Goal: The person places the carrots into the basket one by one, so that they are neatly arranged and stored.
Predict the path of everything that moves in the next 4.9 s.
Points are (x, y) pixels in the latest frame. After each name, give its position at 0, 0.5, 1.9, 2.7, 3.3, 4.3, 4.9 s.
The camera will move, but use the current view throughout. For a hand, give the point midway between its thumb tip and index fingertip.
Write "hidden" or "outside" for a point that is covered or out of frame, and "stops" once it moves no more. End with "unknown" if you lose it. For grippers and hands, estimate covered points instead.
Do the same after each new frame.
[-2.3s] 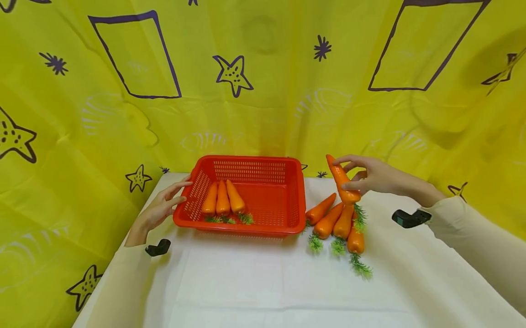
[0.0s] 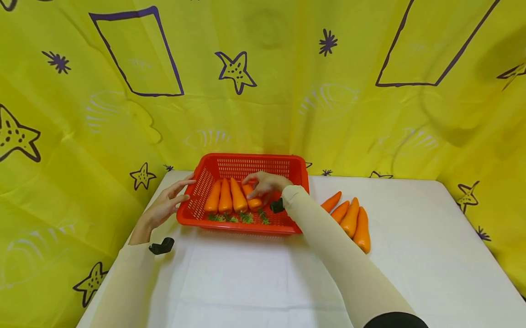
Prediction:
right hand: (247, 192) (247, 193) (274, 175) (357, 185) (387, 200) (361, 224) (361, 224)

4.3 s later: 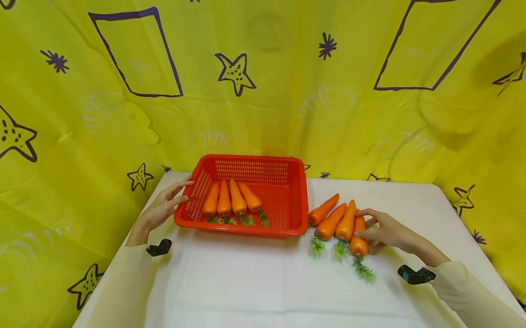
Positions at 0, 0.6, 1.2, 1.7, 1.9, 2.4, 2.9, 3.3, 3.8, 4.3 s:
orange carrot with green top: (359, 236) (359, 237) (359, 237) (372, 235) (378, 228) (391, 200) (387, 195) (365, 186) (320, 174) (283, 177)
right hand: (359, 227) (359, 227) (359, 227) (370, 225) (376, 219) (391, 192) (389, 188) (366, 179) (317, 167) (280, 170)

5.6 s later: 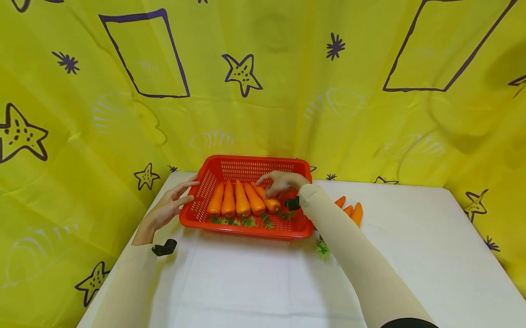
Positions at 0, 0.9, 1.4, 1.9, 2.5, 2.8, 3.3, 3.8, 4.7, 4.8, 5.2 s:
orange carrot with green top: (357, 216) (357, 216) (357, 216) (357, 216) (357, 216) (357, 216) (357, 216) (357, 216) (357, 234) stops
right hand: (264, 193) (264, 192) (271, 185) (306, 182) (373, 199) (387, 205) (377, 207) (359, 210) (355, 216) stops

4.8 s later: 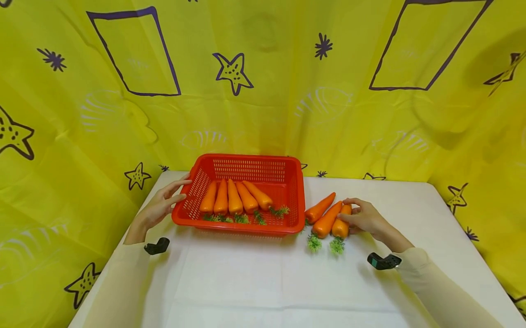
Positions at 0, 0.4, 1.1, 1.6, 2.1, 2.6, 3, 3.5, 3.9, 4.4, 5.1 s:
orange carrot with green top: (342, 222) (343, 222) (358, 209) (366, 197) (351, 193) (301, 184) (253, 184) (221, 188) (214, 191) stops
right hand: (344, 211) (345, 211) (359, 199) (366, 187) (351, 182) (300, 173) (250, 174) (219, 179) (213, 181) stops

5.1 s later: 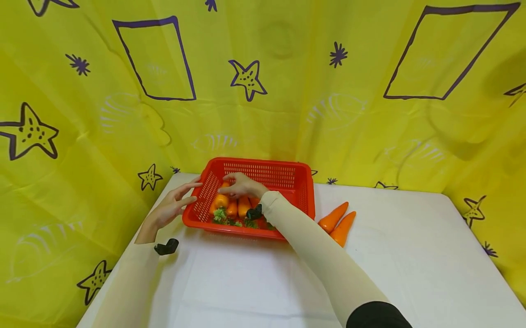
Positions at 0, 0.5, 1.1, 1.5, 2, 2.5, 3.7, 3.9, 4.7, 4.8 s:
right hand: (223, 186) (236, 181) (280, 182) (331, 194) (374, 210) (369, 214) (341, 226) (340, 225) (343, 228) (344, 228)

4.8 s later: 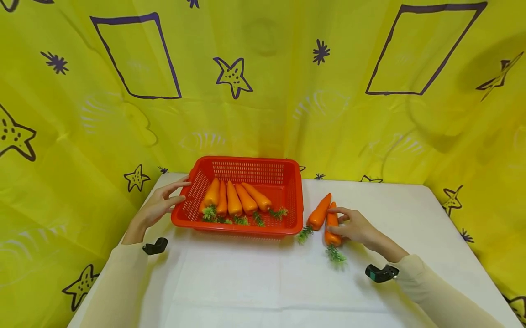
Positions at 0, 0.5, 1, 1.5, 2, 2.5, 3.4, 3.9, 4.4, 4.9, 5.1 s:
orange carrot with green top: (333, 226) (345, 211) (349, 194) (320, 180) (272, 179) (242, 187) (226, 193) stops
right hand: (331, 222) (345, 206) (350, 189) (320, 175) (271, 173) (239, 180) (224, 189) (223, 190) (225, 189) (237, 185) (246, 182)

